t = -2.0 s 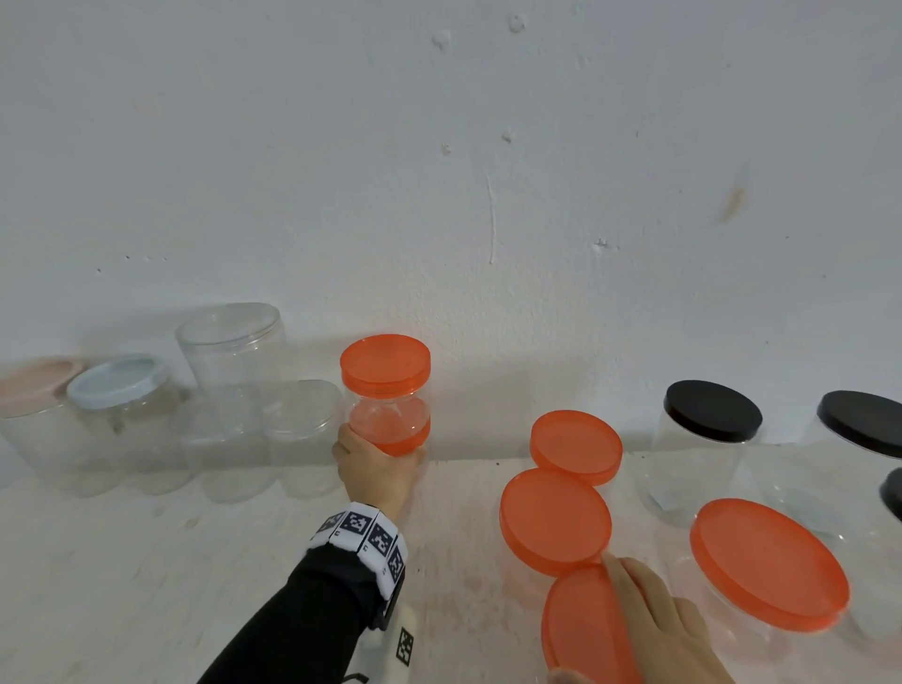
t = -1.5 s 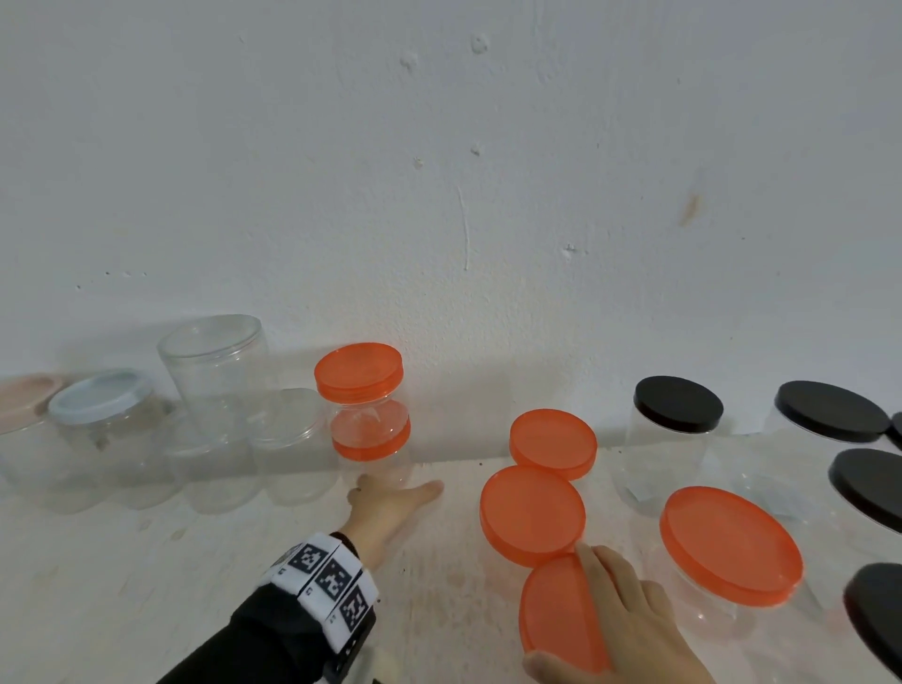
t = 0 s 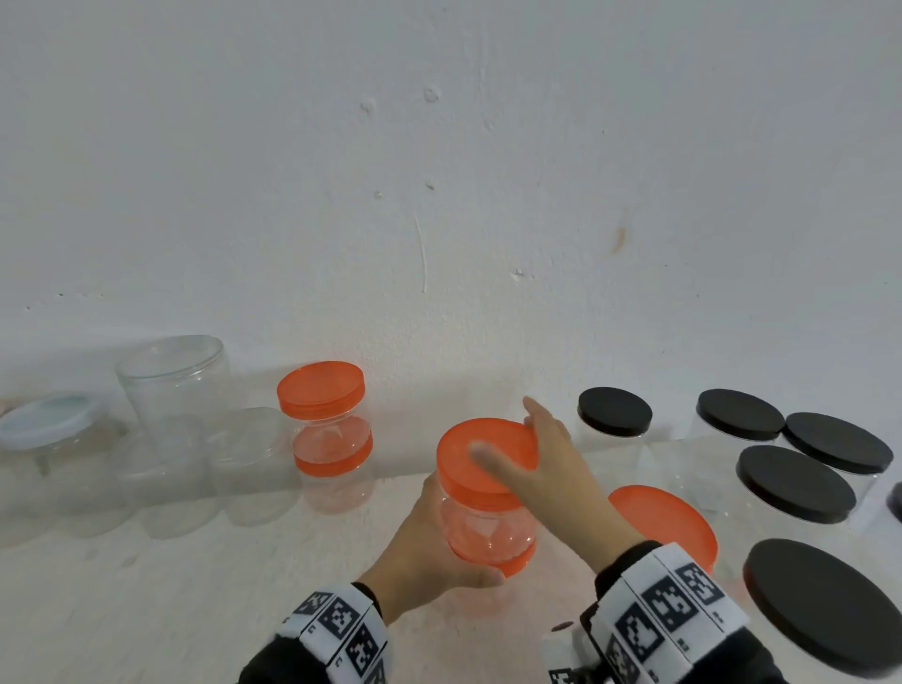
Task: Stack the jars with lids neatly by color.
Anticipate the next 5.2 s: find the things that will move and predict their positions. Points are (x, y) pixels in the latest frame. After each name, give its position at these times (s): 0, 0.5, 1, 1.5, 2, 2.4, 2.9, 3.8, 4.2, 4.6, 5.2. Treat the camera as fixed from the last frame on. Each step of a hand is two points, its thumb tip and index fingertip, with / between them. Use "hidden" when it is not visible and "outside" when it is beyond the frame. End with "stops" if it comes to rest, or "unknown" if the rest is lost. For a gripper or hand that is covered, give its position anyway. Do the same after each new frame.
clear jar with orange lid: (488, 489) (412, 429) (414, 411) (415, 402) stops
clear jar with orange lid: (488, 566) (417, 491) (418, 473) (420, 461) (415, 455) stops
clear jar with orange lid: hidden (500, 463) (485, 446) (480, 439) (481, 439) (502, 439) stops
clear jar with orange lid: (662, 536) (662, 536) (662, 536) (662, 536) (662, 536) (662, 536) (662, 536) (554, 447) (564, 475) (557, 478) (561, 492)
tall jar with black lid: (803, 628) (803, 628) (803, 628) (803, 628) (803, 628) (803, 628) (749, 626) (744, 633) stops
left hand: (512, 583)/(473, 467) (449, 490)/(385, 425) (446, 456)/(367, 428) (437, 449)/(368, 423) (443, 431)/(370, 433) (449, 444)/(389, 432) (610, 524)/(559, 471) (583, 463)/(531, 409) (564, 478)/(553, 447) (583, 494)/(547, 465) (585, 503)/(540, 477)
right hand: (469, 444)/(522, 391) (474, 477)/(532, 427) (458, 454)/(514, 419) (457, 445)/(515, 405) (466, 446)/(512, 406) (572, 474)/(601, 411) (744, 601)/(764, 545) (736, 603)/(755, 536) (732, 631)/(748, 559) (735, 629)/(749, 557) (739, 611)/(756, 548)

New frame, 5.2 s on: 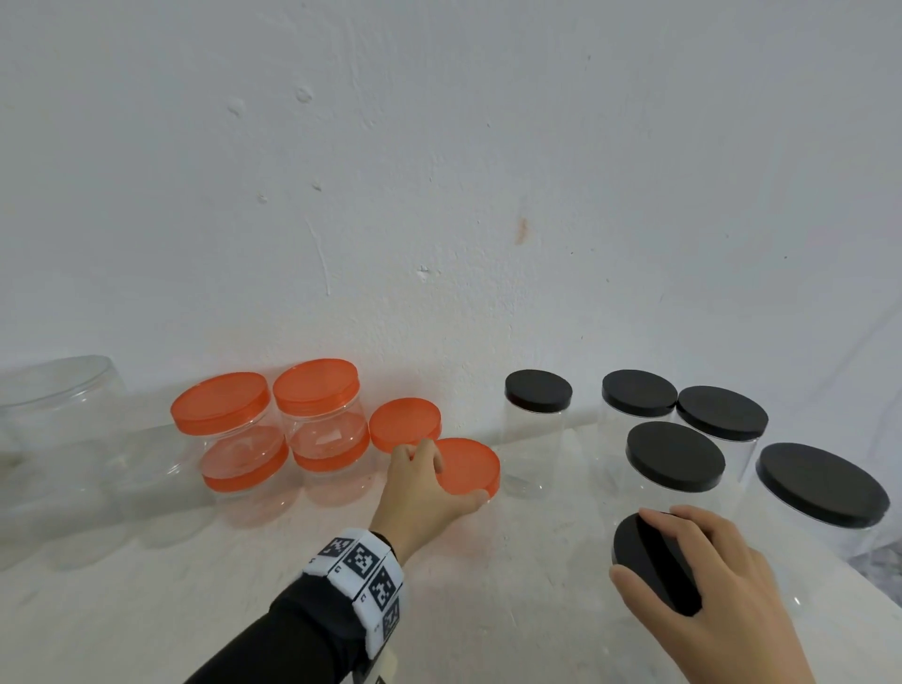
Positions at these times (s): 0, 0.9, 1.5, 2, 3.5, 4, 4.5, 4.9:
clear jar with orange lid: (461, 484) (408, 384) stops
tall jar with black lid: (533, 432) (533, 432) (533, 432) (529, 433) (473, 410) (475, 421) (468, 395) (468, 395)
tall jar with black lid: (648, 604) (651, 598) (644, 600) (646, 600) (519, 393) (523, 376) stops
tall jar with black lid: (667, 488) (667, 488) (667, 488) (667, 488) (667, 488) (667, 488) (663, 501) (634, 500)
tall jar with black lid: (799, 529) (799, 529) (799, 529) (799, 529) (799, 529) (799, 529) (786, 524) (774, 531)
left hand: (487, 492)/(445, 471) (431, 380)/(392, 365) (426, 378)/(378, 358) (554, 414)/(527, 362) (486, 388)/(466, 362) (528, 367)/(518, 336) (702, 490)/(664, 433) (665, 490)/(622, 448)
right hand: (607, 584)/(629, 521) (607, 606)/(626, 539) (603, 581)/(626, 522) (595, 592)/(622, 529) (508, 381)/(528, 348) (540, 379)/(550, 331) (779, 458)/(801, 423) (758, 512)/(792, 466)

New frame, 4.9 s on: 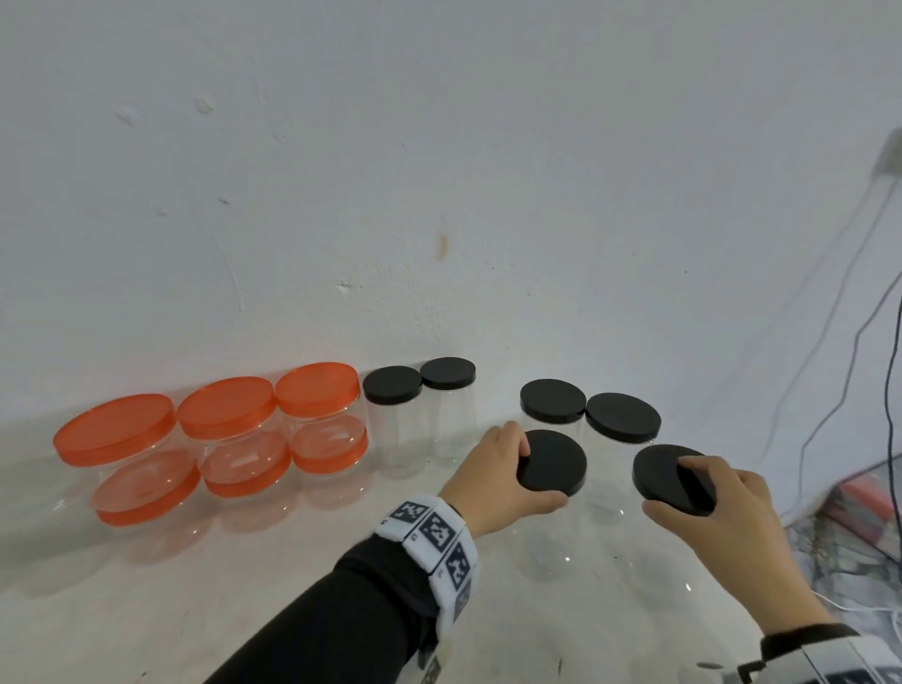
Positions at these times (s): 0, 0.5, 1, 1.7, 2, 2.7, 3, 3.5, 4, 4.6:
tall jar with black lid: (550, 417) (550, 417) (550, 417) (495, 392) (470, 378) (441, 363) stops
tall jar with black lid: (613, 458) (613, 458) (613, 458) (613, 458) (613, 458) (613, 458) (590, 449) (508, 418) (513, 418) (522, 412)
tall jar with black lid: (547, 505) (379, 487) (376, 488) (377, 490) (379, 492) (378, 491) (379, 490) (379, 491) (380, 491) (386, 482)
tall jar with black lid: (668, 525) (478, 473) (453, 455) (450, 453) (450, 453) (450, 453) (450, 453) (450, 453) (450, 453) (454, 445)
left hand: (565, 495)/(529, 457) (395, 466)/(368, 425) (405, 458)/(377, 425) (405, 463)/(374, 420) (404, 464)/(368, 415) (406, 461)/(373, 419) (405, 460)/(373, 419) (404, 461)/(370, 418) (404, 460)/(366, 417) (414, 449)/(372, 411)
right hand: (646, 509)/(675, 465) (460, 457)/(481, 410) (445, 422)/(465, 391) (494, 384)/(513, 358) (481, 377)/(496, 358) (541, 387)/(562, 366) (586, 439)/(598, 391) (502, 412)/(523, 392) (511, 409)/(526, 393) (440, 428)/(459, 398)

